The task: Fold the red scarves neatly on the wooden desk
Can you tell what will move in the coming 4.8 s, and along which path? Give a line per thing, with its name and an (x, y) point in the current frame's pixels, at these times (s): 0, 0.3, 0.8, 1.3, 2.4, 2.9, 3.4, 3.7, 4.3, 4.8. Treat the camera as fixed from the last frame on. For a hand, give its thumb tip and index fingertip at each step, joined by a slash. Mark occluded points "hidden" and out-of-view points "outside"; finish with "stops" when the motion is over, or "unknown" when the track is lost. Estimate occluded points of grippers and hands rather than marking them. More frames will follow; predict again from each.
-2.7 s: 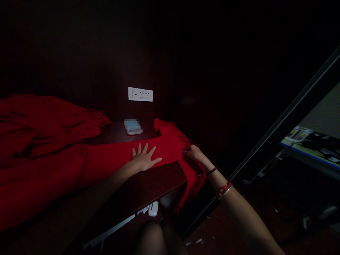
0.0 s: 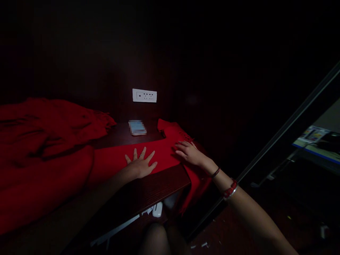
red fringed scarf: (114, 160) (112, 159) (111, 160) (76, 167) hidden (72, 163) (85, 159) (87, 159) stops
left hand: (157, 162)/(153, 152) (151, 157)/(147, 149) (152, 159)/(145, 148) (125, 158)/(116, 150) unknown
right hand: (176, 152)/(173, 146) (156, 154)/(154, 146) (168, 143)/(169, 134) (145, 149)/(144, 142) unknown

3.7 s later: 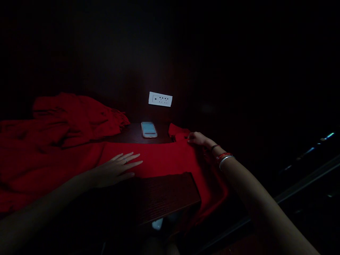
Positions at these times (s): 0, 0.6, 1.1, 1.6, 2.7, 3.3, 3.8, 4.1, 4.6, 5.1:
left hand: (133, 174)/(142, 162) (141, 173)/(149, 160) (129, 173)/(147, 170) (133, 170)/(144, 170) (141, 166)/(140, 166) (140, 170)/(143, 171) (140, 160)/(145, 157) (139, 166)/(142, 155) (143, 170)/(138, 152) (140, 166)/(137, 151)
right hand: (189, 141)/(188, 140) (185, 137)/(183, 131) (188, 165)/(185, 162) (189, 165)/(184, 164) (159, 170)/(157, 166) (161, 167)/(161, 169) (162, 168)/(155, 161) (161, 172)/(155, 162) (149, 166)/(149, 154) (150, 169)/(150, 156)

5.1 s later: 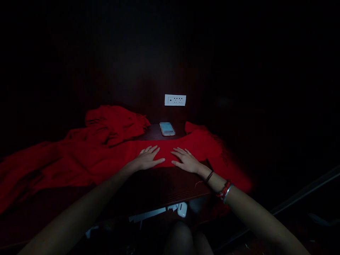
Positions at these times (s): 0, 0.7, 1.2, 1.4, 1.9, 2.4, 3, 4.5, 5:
right hand: (172, 162)/(170, 151) (180, 148)/(181, 142) (198, 141)/(200, 135) (192, 141)/(195, 134) (161, 153)/(161, 146) (163, 151)/(164, 144) (161, 152)/(161, 142) (209, 139)/(212, 137) (212, 141)/(212, 137)

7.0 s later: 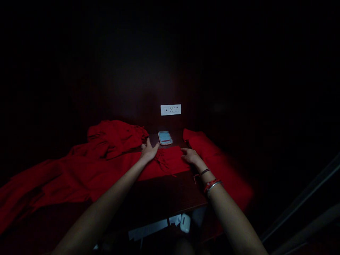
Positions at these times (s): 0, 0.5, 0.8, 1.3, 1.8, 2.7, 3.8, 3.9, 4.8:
red fringed scarf: (125, 164) (126, 166) (126, 166) (124, 166) (124, 167) (123, 167) (132, 169) stops
left hand: (162, 150)/(154, 139) (163, 153)/(162, 152) (170, 156)/(171, 155) (160, 150)/(166, 154) (161, 151)/(167, 154) (164, 165)/(162, 157) (165, 174)/(166, 161) (165, 176)/(167, 161) (147, 185)/(159, 187)
right hand: (184, 158)/(180, 150) (184, 160)/(180, 153) (180, 158)/(178, 152) (176, 167)/(175, 168) (177, 173)/(169, 169) (182, 160)/(183, 152) (215, 143)/(209, 139) unknown

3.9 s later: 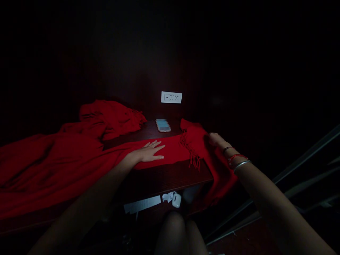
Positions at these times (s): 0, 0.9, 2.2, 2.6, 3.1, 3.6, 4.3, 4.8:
red fringed scarf: (132, 151) (134, 150) (131, 151) (131, 155) (132, 156) (138, 148) (130, 154) (126, 147)
left hand: (164, 159)/(166, 147) (148, 165)/(160, 168) (157, 164)/(160, 153) (140, 151)/(139, 144) (142, 157)/(139, 146) (154, 151)/(152, 140) (110, 174)/(112, 154) (43, 126)/(52, 117)

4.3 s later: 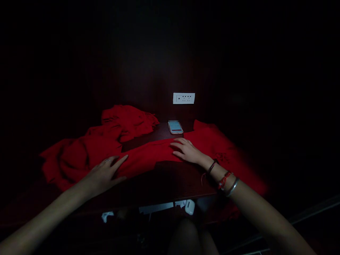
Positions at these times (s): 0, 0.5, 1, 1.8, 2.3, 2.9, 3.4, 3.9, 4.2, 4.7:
red fringed scarf: (142, 157) (139, 150) (138, 153) (140, 148) stops
left hand: (124, 176)/(126, 157) (71, 131)/(78, 123) (94, 142)/(95, 137) (160, 162)/(164, 162) (163, 159)/(167, 161) (164, 167)/(170, 156) (174, 159)/(175, 149) (173, 160)/(175, 148) (168, 168)/(168, 164) (166, 165)/(168, 164)
right hand: (175, 153)/(171, 145) (175, 159)/(170, 151) (176, 158)/(171, 151) (181, 162)/(177, 157) (181, 163)/(180, 164) (183, 154)/(179, 147) (184, 165)/(179, 156) (181, 166)/(180, 165) stops

